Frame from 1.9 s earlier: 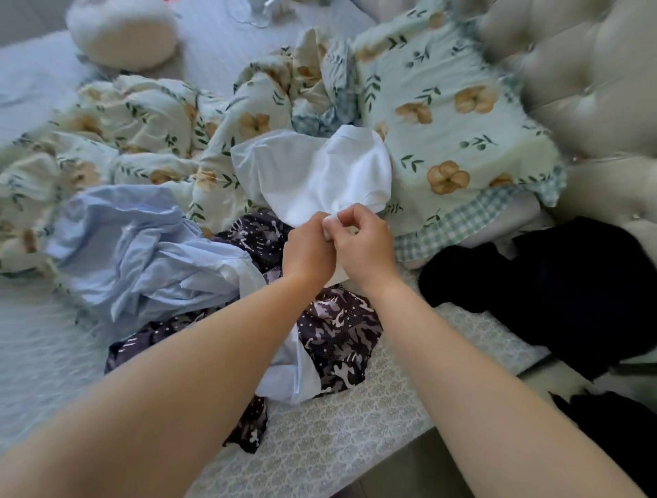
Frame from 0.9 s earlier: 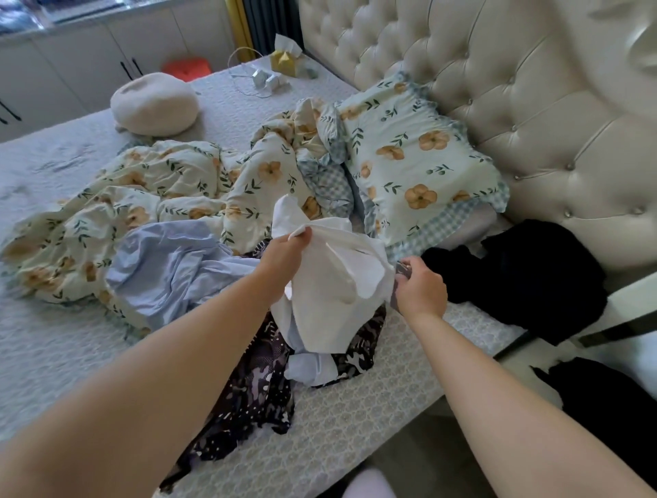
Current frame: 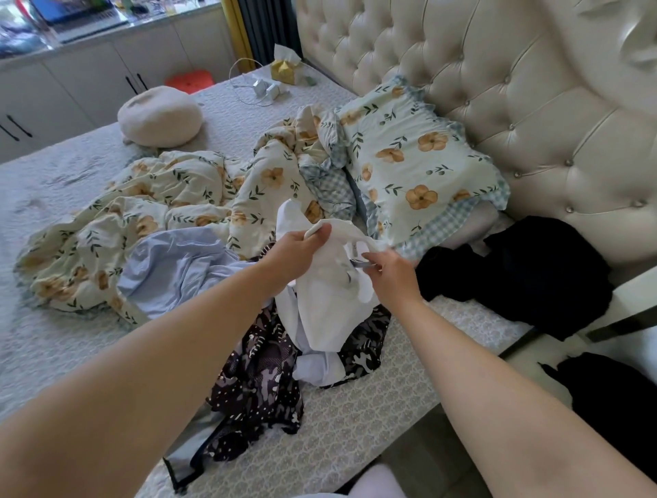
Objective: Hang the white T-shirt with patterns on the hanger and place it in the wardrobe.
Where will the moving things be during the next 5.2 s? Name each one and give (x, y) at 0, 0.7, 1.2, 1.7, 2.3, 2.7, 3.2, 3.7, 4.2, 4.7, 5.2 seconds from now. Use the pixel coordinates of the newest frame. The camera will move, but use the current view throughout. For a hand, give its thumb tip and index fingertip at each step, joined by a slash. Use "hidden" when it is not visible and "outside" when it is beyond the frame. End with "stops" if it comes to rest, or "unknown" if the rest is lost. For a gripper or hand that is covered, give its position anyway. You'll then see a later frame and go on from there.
white T-shirt with blue print: (328, 287) (317, 297) (318, 336) (285, 461) outside outside outside hidden hidden hidden hidden
left hand: (329, 220)/(332, 248) (279, 214)/(283, 224) (289, 280)/(286, 293) (254, 361)/(250, 379) outside outside unknown
right hand: (368, 266)/(363, 254) (376, 269)/(370, 270) (367, 280)/(344, 296) (378, 400)/(343, 403) outside outside unknown

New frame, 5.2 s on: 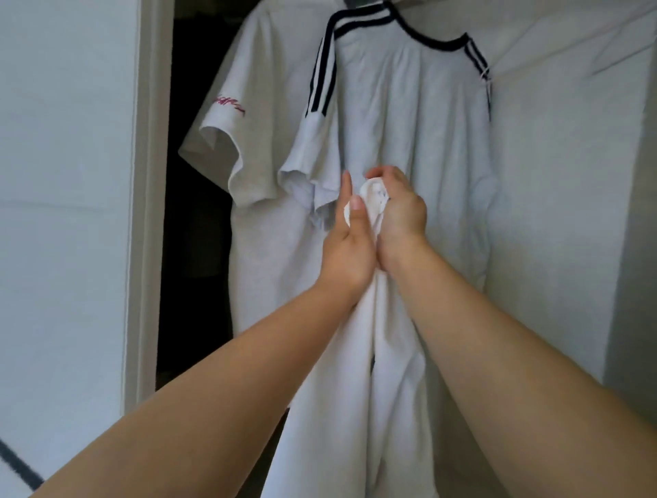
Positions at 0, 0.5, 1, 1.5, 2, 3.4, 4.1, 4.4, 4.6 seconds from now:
white T-shirt with blue print: (364, 385) (430, 295) (471, 206) (497, 147) (490, 143) (413, 395) (428, 459) (427, 453) (433, 449)
pink wire hanger: hidden outside outside outside outside (518, 298) (548, 368) (535, 376) (538, 384)
left hand: (353, 195)/(347, 169) (425, 131)/(437, 133) (472, 51)/(481, 62) (507, 4)/(503, 18) (495, 10)/(492, 23) (440, 266)/(431, 271) (442, 322)/(432, 336) (447, 321)/(439, 331) (447, 312)/(444, 327)
right hand: (377, 175)/(367, 179) (441, 131)/(438, 133) (488, 57)/(479, 55) outside outside (552, 281)/(550, 283) (593, 343)/(581, 352) (578, 344)/(569, 355) (583, 363)/(575, 373)

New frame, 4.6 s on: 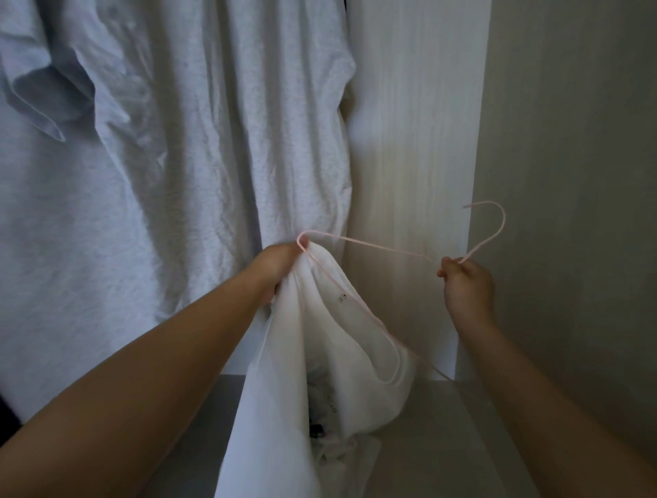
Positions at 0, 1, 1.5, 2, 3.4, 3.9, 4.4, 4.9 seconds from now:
white T-shirt with blue print: (308, 390) (288, 397) (291, 403) (296, 406) (298, 382) (306, 392) (320, 396) (339, 398)
pink wire hanger: (406, 293) (371, 295) (377, 302) (361, 283) (314, 248) (317, 284) (343, 296) (347, 273)
left hand: (311, 236)/(312, 255) (341, 245)/(312, 272) (340, 258)/(314, 272) (348, 238)/(341, 254) (270, 212)/(275, 219) (284, 240)/(279, 241) (312, 260)/(312, 267) (295, 232)/(294, 257)
right hand: (444, 260)/(437, 273) (392, 243)/(389, 263) (398, 247)/(393, 267) (380, 252)/(380, 246) (406, 287)/(393, 287) (436, 273)/(437, 289) (398, 222)/(403, 232) (380, 235)/(371, 245)

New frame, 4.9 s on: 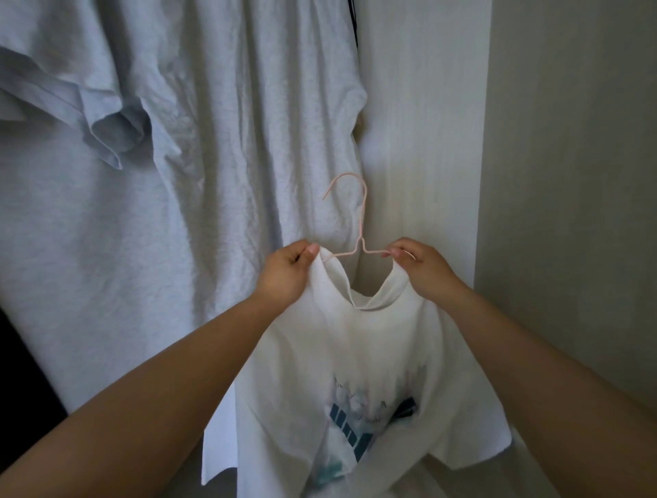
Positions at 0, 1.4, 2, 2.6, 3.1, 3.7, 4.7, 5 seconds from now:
white T-shirt with blue print: (354, 400) (370, 374) (375, 380) (439, 344) (438, 367) (409, 343) (351, 214) (329, 194)
pink wire hanger: (361, 282) (384, 231) (382, 238) (454, 175) (457, 184) (404, 155) outside outside
left hand: (313, 245)/(312, 268) (320, 210)/(325, 223) (318, 214)/(323, 226) (404, 212)/(383, 180) (462, 290)/(429, 238) (411, 204)/(382, 185) (358, 109)/(333, 62) (339, 88)/(319, 66)
right hand: (391, 248)/(382, 257) (430, 197)/(424, 205) (466, 243)/(471, 256) (520, 161)/(541, 167) (455, 168)/(451, 179) (370, 136)/(384, 149) outside outside

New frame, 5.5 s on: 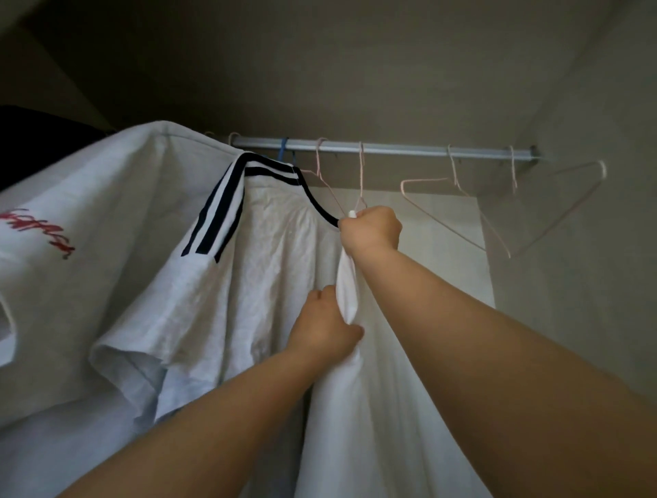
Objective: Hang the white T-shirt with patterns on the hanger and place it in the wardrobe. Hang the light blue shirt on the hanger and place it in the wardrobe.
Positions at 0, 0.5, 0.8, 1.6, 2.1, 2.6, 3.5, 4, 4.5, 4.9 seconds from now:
white T-shirt with blue print: (359, 411) (379, 353) (381, 355) (329, 372) (316, 397) (316, 397) (316, 397) hidden hidden hidden
pink wire hanger: (361, 231) (372, 207) (372, 216) (343, 204) (343, 204) hidden hidden hidden hidden hidden
left hand: (361, 322)/(340, 287) (353, 272)/(348, 232) (347, 278)/(348, 248) (317, 290)/(319, 244) (312, 395)/(313, 339) outside unknown
right hand: (348, 221)/(354, 224) (363, 189)/(372, 188) (358, 202)/(367, 201) (331, 227)/(330, 239) (335, 397)/(337, 369) outside unknown

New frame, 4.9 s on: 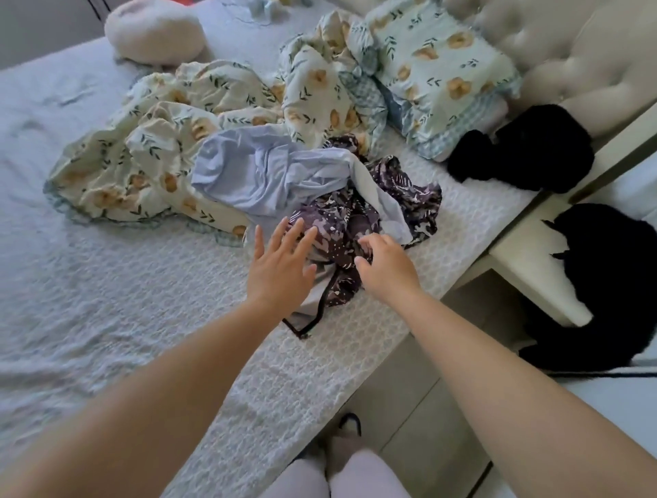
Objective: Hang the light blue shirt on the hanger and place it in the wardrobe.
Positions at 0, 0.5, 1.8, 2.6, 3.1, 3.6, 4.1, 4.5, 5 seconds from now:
light blue shirt: (272, 175) (272, 175) (279, 175) (304, 196) (308, 222) (295, 244) (299, 236) (305, 241) (318, 239)
left hand: (315, 258)/(313, 219) (304, 198)/(298, 168) (296, 174)/(284, 176) (313, 206)/(298, 200) (318, 223)/(313, 222) (319, 269)/(314, 266) (339, 219)/(345, 220) (313, 202)/(322, 207) (277, 201)/(282, 204)
right hand: (358, 254)/(359, 237) (327, 199)/(326, 193) (306, 197)/(304, 196) (335, 196)/(342, 206) (333, 223)/(340, 239) (341, 223)/(340, 229) (353, 196)/(348, 196) (363, 238)/(371, 249) (420, 195)/(409, 202)

